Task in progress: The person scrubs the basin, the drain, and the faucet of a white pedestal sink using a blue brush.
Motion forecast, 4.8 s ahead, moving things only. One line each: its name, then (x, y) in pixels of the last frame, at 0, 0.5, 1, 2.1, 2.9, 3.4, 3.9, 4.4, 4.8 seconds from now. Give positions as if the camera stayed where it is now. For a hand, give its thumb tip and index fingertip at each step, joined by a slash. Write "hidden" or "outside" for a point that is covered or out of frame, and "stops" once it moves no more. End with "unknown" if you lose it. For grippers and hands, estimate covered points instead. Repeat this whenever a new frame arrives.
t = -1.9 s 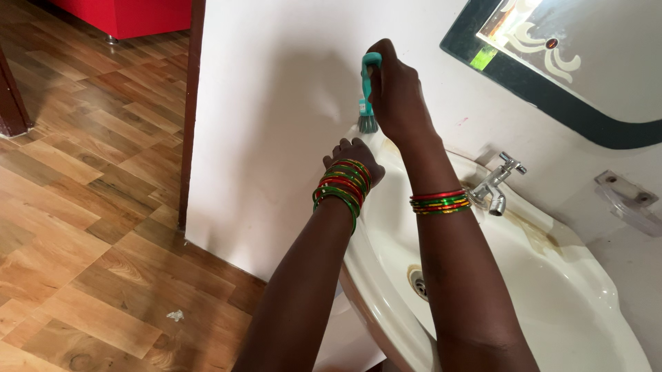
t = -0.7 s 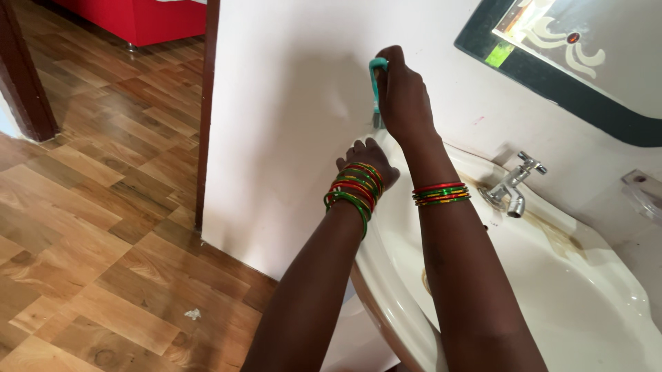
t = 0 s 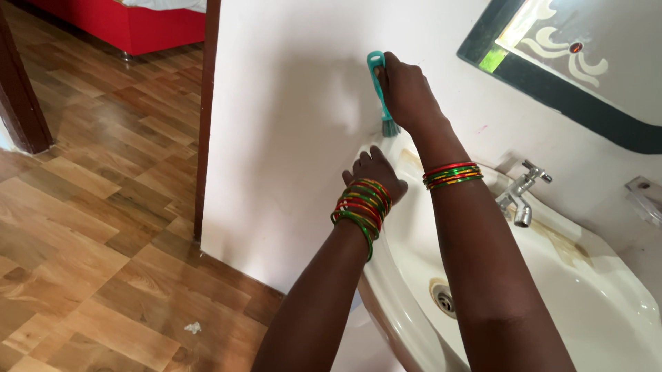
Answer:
turquoise scrub brush: (381, 95) (366, 90) (354, 107) (367, 141) (425, 201) (425, 213) (468, 230) (471, 240) (513, 242)
left hand: (398, 184)/(369, 147) (398, 182)/(367, 142) (394, 181)/(364, 141) (368, 154)/(358, 137) (376, 208)/(349, 163) (377, 210)/(337, 163) (385, 231)/(338, 179) (386, 261)/(334, 213) (390, 273)/(326, 216)
right hand: (377, 67)/(384, 71) (358, 62)/(367, 70) (347, 87)/(351, 88) (374, 133)/(371, 128) (438, 212)/(429, 195) (431, 223)/(429, 206) (512, 210)/(480, 211) (524, 220)/(480, 216) (603, 209)/(542, 207)

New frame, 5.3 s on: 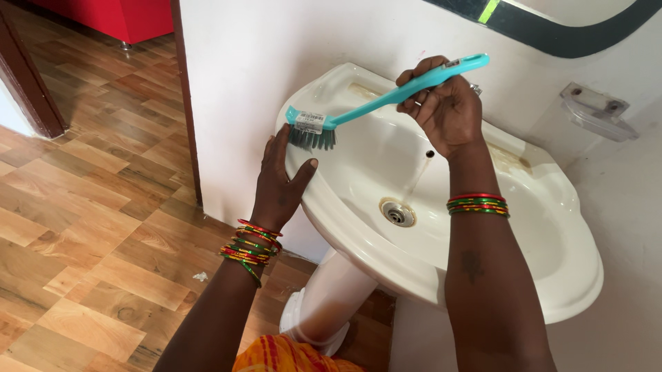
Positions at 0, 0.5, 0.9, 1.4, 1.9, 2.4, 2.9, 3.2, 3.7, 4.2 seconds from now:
turquoise scrub brush: (381, 102) (372, 94) (384, 95) (376, 106) (377, 125) (372, 121) (356, 112) (374, 124) (454, 215) (583, 348)
left hand: (315, 164)/(284, 125) (310, 160)/(274, 127) (306, 156)/(271, 130) (309, 159)/(275, 132) (319, 188)/(275, 153) (334, 215)/(277, 167) (337, 212)/(297, 170) (340, 214)/(293, 175) (356, 235)/(283, 177) (374, 248)/(378, 215)
right hand: (444, 72)/(424, 74) (412, 83)/(406, 78) (425, 88)/(420, 83) (424, 95)/(411, 89) (431, 91)/(413, 93) (425, 71)/(405, 76) (389, 71)/(384, 70) (408, 87)/(404, 84) (513, 213)/(514, 196) outside

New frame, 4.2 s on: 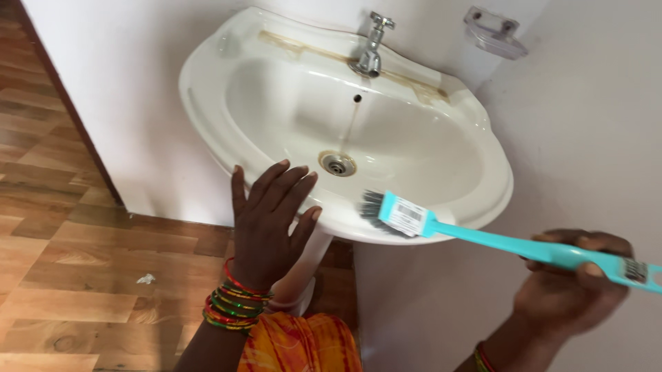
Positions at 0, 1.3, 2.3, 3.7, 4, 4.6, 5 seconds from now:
turquoise scrub brush: (507, 244) (496, 243) (530, 264) (555, 278) (546, 280) (574, 273) (588, 249)
left hand: (317, 206)/(313, 173) (322, 207)/(320, 182) (392, 251)/(381, 212) (441, 270)/(452, 228) (443, 269)/(452, 225) (465, 257)/(480, 222) (462, 259)/(478, 225)
right hand: (585, 262)/(572, 250) (587, 260)/(576, 247) (580, 274)/(611, 272) (558, 268)/(556, 268) (556, 274)/(550, 272) (568, 257)/(565, 254) (574, 226)/(573, 229)

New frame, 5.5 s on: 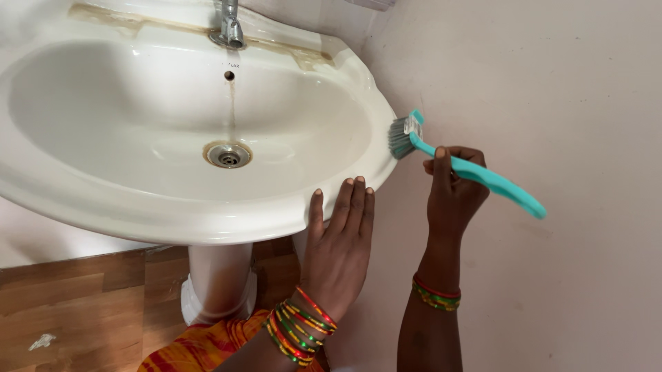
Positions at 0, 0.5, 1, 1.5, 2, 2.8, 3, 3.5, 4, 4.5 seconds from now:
turquoise scrub brush: (461, 166) (454, 148) (450, 121) (441, 108) (455, 111) (436, 100) (411, 96) (394, 98) (385, 89) (390, 97)
left hand: (360, 231)/(366, 188) (378, 210)/(395, 167) (386, 208)/(405, 167) (405, 193)/(399, 162) (410, 181)/(404, 147) (401, 157)/(386, 138) (398, 158)/(386, 138) (388, 135)/(380, 136) (367, 122)/(368, 118) (380, 111)/(391, 66)
right hand: (442, 145)/(445, 151) (436, 130)/(438, 138) (431, 108)/(434, 115) (424, 98)/(426, 107) (433, 103)/(433, 107) (415, 97)/(416, 97) (397, 92)/(400, 92) (384, 98)/(388, 85) (370, 87)/(378, 76) (380, 93)/(384, 87)

